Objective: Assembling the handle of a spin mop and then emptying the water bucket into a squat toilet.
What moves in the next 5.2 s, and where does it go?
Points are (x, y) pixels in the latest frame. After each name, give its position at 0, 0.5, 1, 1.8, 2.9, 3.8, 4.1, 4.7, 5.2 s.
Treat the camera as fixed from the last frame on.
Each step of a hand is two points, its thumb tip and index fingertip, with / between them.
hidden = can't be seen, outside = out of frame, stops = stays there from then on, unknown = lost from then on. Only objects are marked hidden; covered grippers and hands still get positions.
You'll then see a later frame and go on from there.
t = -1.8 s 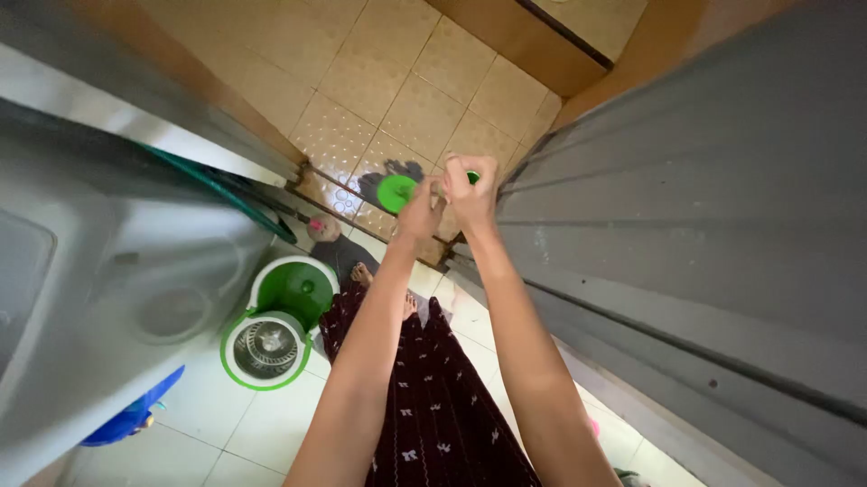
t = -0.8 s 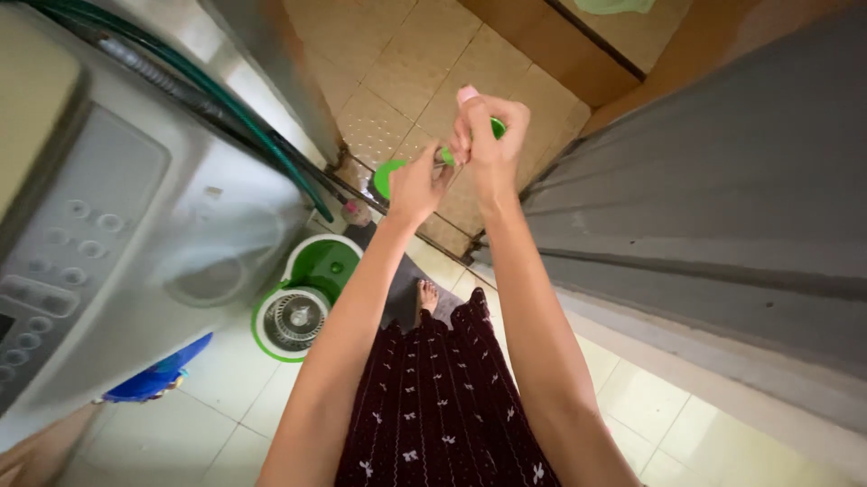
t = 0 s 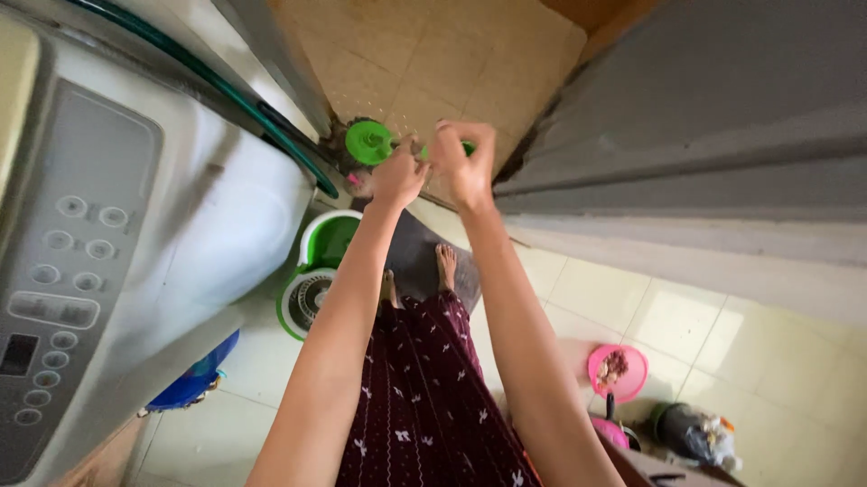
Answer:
green spin mop with metal handle: (417, 147) (499, 183) (503, 185) (382, 141) (502, 197) (492, 198) (488, 184) (498, 196) (433, 259)
left hand: (427, 163)/(412, 136) (511, 193)/(496, 179) (512, 191)/(497, 175) (395, 154)/(383, 131) (512, 203)/(501, 186) (501, 197)/(485, 192) (491, 193)/(474, 170) (470, 200)/(451, 175) (435, 230)/(424, 211)
right hand: (442, 126)/(443, 156) (532, 158)/(531, 187) (531, 158)/(536, 189) (391, 124)/(385, 137) (524, 179)/(533, 202) (495, 204)/(500, 182) (491, 180)/(499, 163) (478, 147)/(491, 122) (384, 204)/(428, 189)

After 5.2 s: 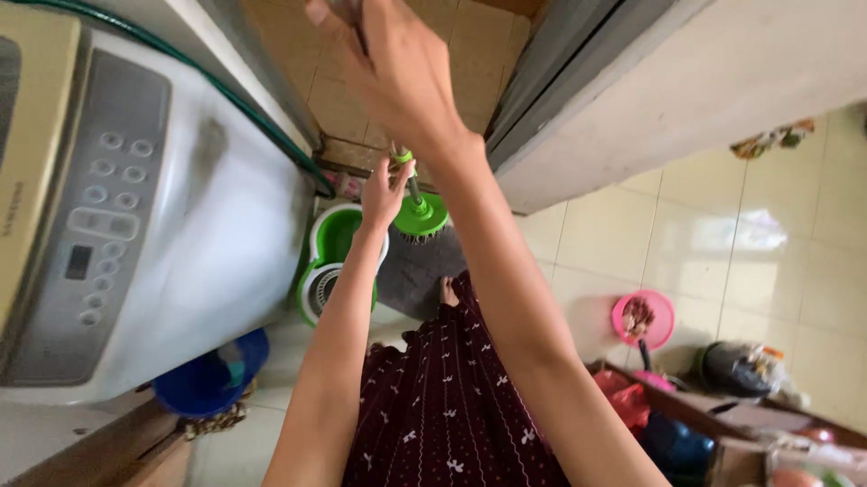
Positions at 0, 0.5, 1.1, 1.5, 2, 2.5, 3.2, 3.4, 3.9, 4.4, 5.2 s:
green spin mop with metal handle: (402, 156) (359, 192) (334, 184) (329, 170) (303, 148) (252, 134) (226, 140) (216, 153) (211, 179) (264, 159) (295, 188)
left hand: (412, 163)/(401, 153) (380, 192)/(363, 175) (356, 205)/(349, 166) (353, 162)/(325, 130) (321, 143)/(320, 142) (273, 111)/(285, 124) (238, 105)/(254, 130) (228, 114)/(245, 150) (225, 138)/(244, 176) (284, 138)/(291, 156) (345, 198)/(340, 184)
right hand: (317, 11)/(353, 15) (341, 174)/(348, 149) (298, 147)/(321, 141) (289, 118)/(307, 98) (357, 238)/(375, 213) (354, 246)/(396, 211) (339, 264)/(393, 226) (339, 270)/(391, 228) (356, 279)/(386, 229) (365, 236)/(394, 197) (224, 176)/(232, 131)

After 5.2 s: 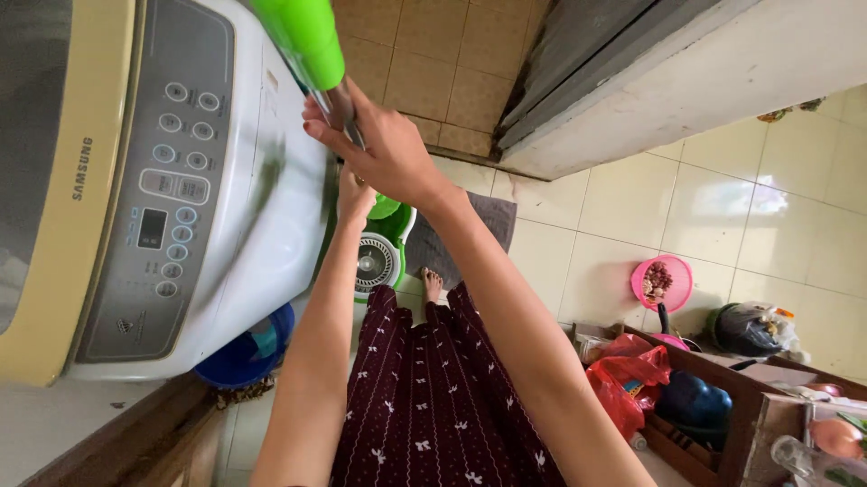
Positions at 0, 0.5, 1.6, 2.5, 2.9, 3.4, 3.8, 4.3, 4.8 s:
green spin mop with metal handle: (351, 146) (357, 170) (382, 208) (378, 212) (379, 215) (378, 213) (381, 204) (383, 218) (374, 191)
left hand: (387, 159)/(379, 144) (374, 195)/(352, 164) (364, 200)/(376, 202) (383, 202)/(390, 197) (379, 203)/(385, 203) (376, 191)/(383, 186) (376, 184)/(382, 175) (385, 204)/(385, 193) (385, 207)/(375, 194)
right hand: (309, 128)/(314, 76) (334, 161)/(339, 128) (369, 215)/(371, 206) (350, 206)/(366, 213) (352, 215)/(362, 219) (354, 212)/(362, 211) (361, 204)/(368, 205) (360, 216)/(368, 213) (352, 177)/(362, 185)

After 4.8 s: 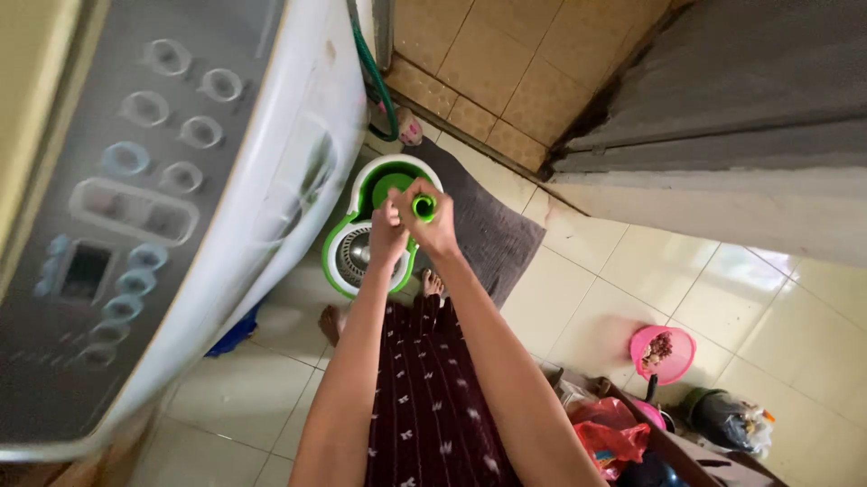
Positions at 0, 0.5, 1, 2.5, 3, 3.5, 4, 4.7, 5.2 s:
green spin mop with metal handle: (409, 204) (419, 247) (413, 273) (420, 197) (413, 204) (406, 217) (416, 260) (414, 236) (421, 211)
left hand: (414, 218)/(405, 198) (437, 223)/(419, 180) (410, 279)/(430, 222) (451, 208)/(444, 179) (436, 218)/(427, 188) (435, 224)/(423, 189) (471, 281)/(455, 246) (453, 257)/(436, 237) (458, 222)/(443, 205)
right hand: (392, 194)/(402, 206) (411, 219)/(428, 232) (412, 236)/(420, 250) (404, 194)/(407, 193) (395, 203)/(400, 199) (387, 202)/(383, 198) (424, 229)/(430, 227) (451, 223)/(431, 206) (445, 201)/(429, 195)

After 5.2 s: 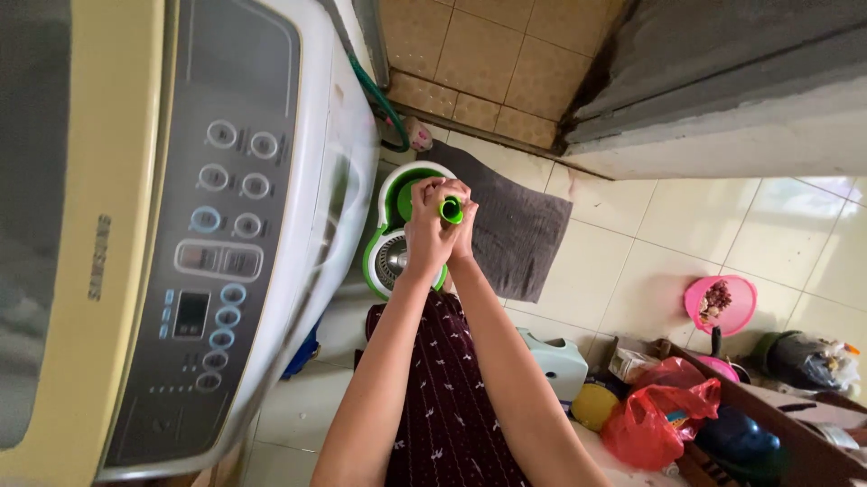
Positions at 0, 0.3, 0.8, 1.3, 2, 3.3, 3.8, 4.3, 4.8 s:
left hand: (475, 210)/(458, 196) (468, 197)/(452, 185) (457, 203)/(448, 186) (456, 216)/(442, 197) (489, 229)/(473, 208) (493, 215)/(481, 200) (474, 208)/(465, 187) (466, 208)/(456, 186) (478, 211)/(460, 177)
right hand: (462, 192)/(446, 190) (454, 186)/(443, 189) (434, 196)/(430, 194) (431, 205)/(427, 206) (453, 195)/(457, 196) (471, 191)/(457, 191) (440, 186)/(441, 184) (433, 196)/(433, 191) (430, 195)/(433, 186)

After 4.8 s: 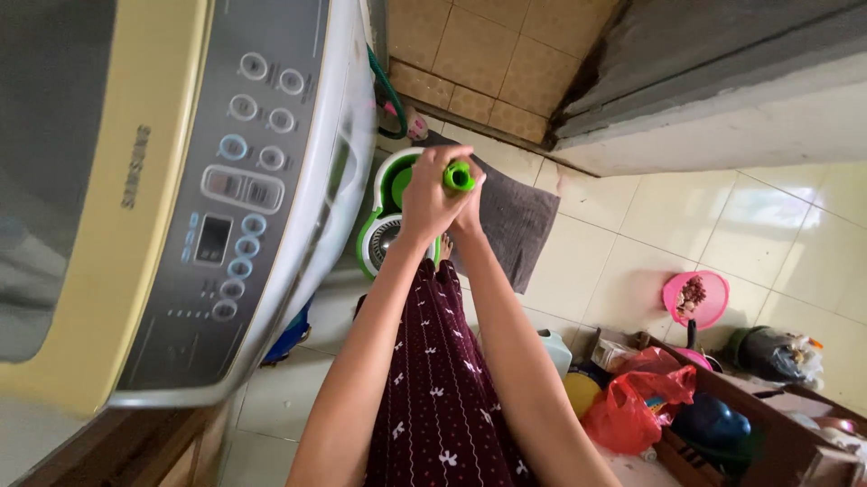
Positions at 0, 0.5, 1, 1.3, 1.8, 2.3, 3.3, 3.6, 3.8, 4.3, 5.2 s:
green spin mop with metal handle: (442, 181) (435, 198) (428, 229) (428, 217) (437, 194) (433, 189) (408, 303) (403, 320) (406, 310) (408, 292) (403, 285)
left hand: (480, 182)/(465, 148) (432, 202)/(405, 146) (412, 223)/(408, 186) (426, 221)/(420, 188) (435, 205)/(427, 183) (444, 186)/(425, 158) (426, 261)/(405, 231) (424, 281)/(410, 266) (425, 279)/(411, 261) (420, 269)/(410, 240) (372, 228)/(388, 217)
right hand: (432, 170)/(436, 162) (426, 172)/(434, 180) (415, 177)/(431, 192) (410, 189)/(424, 203) (416, 189)/(433, 199) (412, 162)/(437, 180) (373, 362)/(402, 391) (357, 357)/(381, 388) (367, 332)/(392, 358) (375, 315)/(394, 333) (378, 280)/(393, 286)

